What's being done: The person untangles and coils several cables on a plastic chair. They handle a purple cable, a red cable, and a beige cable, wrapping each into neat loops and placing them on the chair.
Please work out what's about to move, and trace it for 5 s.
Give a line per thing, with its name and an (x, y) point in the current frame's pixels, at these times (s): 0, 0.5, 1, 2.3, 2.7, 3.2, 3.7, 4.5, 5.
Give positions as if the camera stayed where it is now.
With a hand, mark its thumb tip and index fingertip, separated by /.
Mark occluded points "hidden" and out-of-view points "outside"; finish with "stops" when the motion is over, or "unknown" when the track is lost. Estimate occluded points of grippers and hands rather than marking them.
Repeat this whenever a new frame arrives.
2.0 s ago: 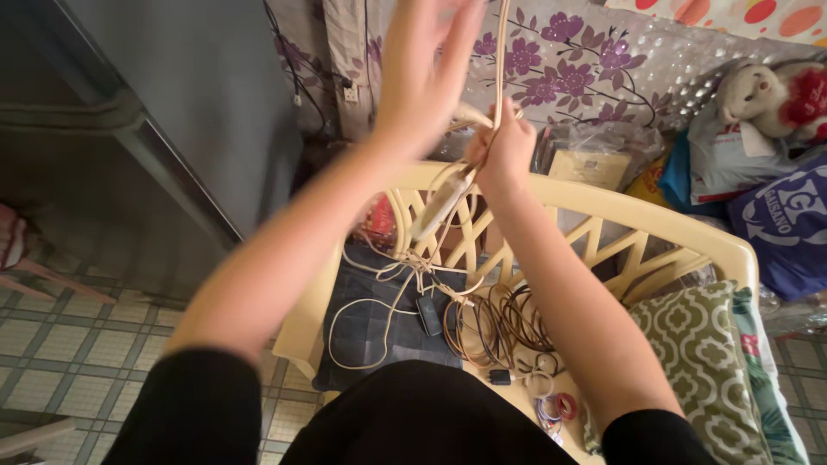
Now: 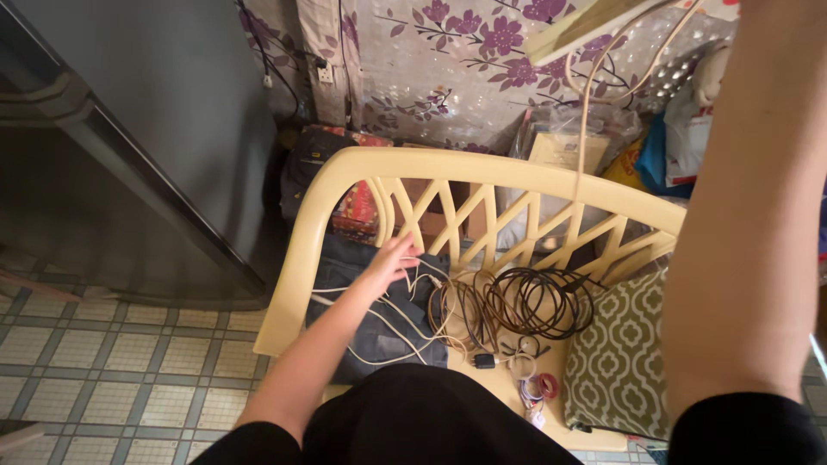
beige extension cord with socket block: (597, 39) (521, 110) (503, 120) (473, 175) (483, 189) (481, 192) (479, 152) (489, 122) (501, 129)
left hand: (409, 235)/(414, 244) (436, 55)/(474, 74) outside (439, 140)/(450, 145) (454, 171)/(462, 171) (309, 159)/(318, 160) (362, 160)/(373, 158) (394, 156)/(383, 150) (410, 190)/(406, 177)
right hand: outside (569, 45)/(551, 67) (550, 37)/(528, 69) (471, 183)/(463, 195) (487, 180)/(475, 196) (517, 153)/(482, 170) (547, 72)/(483, 84) (586, 43)/(511, 21) (590, 49)/(527, 29)

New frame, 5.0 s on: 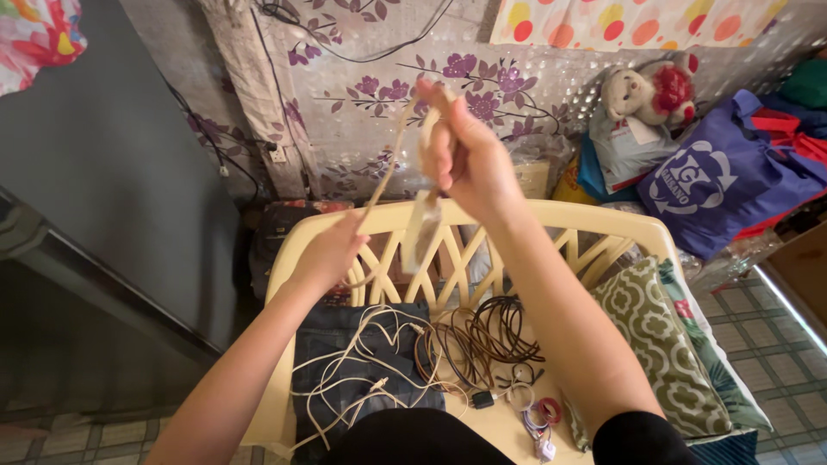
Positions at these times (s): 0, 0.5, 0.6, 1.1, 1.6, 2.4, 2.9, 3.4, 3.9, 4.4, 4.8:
beige extension cord with socket block: (425, 168) (466, 159) (464, 158) (445, 162) (431, 242) (427, 228) (451, 180) (427, 189) (425, 238) (423, 254) (429, 264)
left hand: (363, 235)/(357, 224) (361, 260)/(369, 238) (361, 266)/(371, 254) (362, 249)/(379, 246) (360, 213)/(372, 204) (409, 235)/(397, 196) (388, 242)/(378, 232) (400, 263)/(401, 263) (407, 257)/(387, 211) (423, 262)/(432, 235) (422, 262)/(417, 257)
right hand: (467, 95)/(416, 87) (489, 89)/(456, 74) (479, 95)/(454, 79) (427, 185)/(437, 189) (423, 217)/(398, 236) (466, 180)/(420, 180) (503, 132)/(460, 113) (408, 226)/(420, 217) (414, 240)/(416, 256) (431, 218)/(402, 244) (445, 221)/(414, 268)

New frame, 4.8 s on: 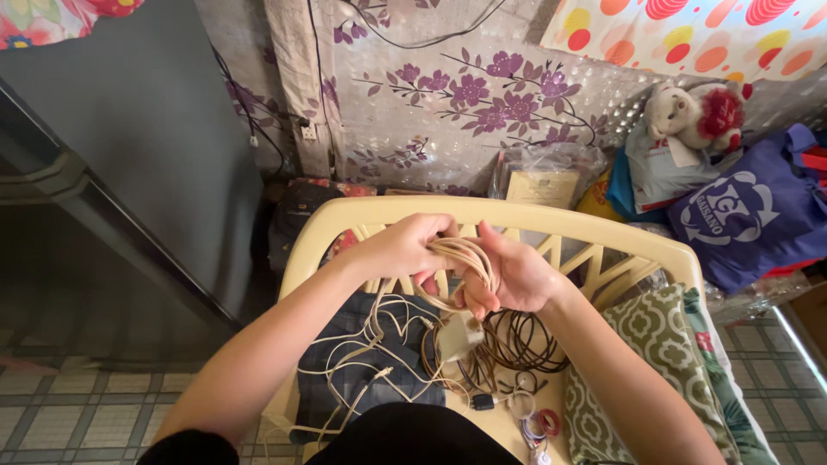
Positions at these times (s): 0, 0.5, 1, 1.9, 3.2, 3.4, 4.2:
beige extension cord with socket block: (468, 265) (467, 275) (448, 213) (428, 202) (452, 260) (451, 267) (459, 223)
left hand: (459, 262)/(453, 256) (458, 261)/(463, 240) (400, 219)/(401, 224) (389, 247)/(404, 240) (446, 243)/(451, 243) (448, 245)/(445, 252) (447, 168)/(456, 188)
right hand: (491, 224)/(453, 268) (487, 238)/(473, 283) (499, 172)/(457, 169) (415, 240)/(418, 203) (477, 240)/(448, 256) (476, 254)/(451, 269) (485, 204)/(449, 201)

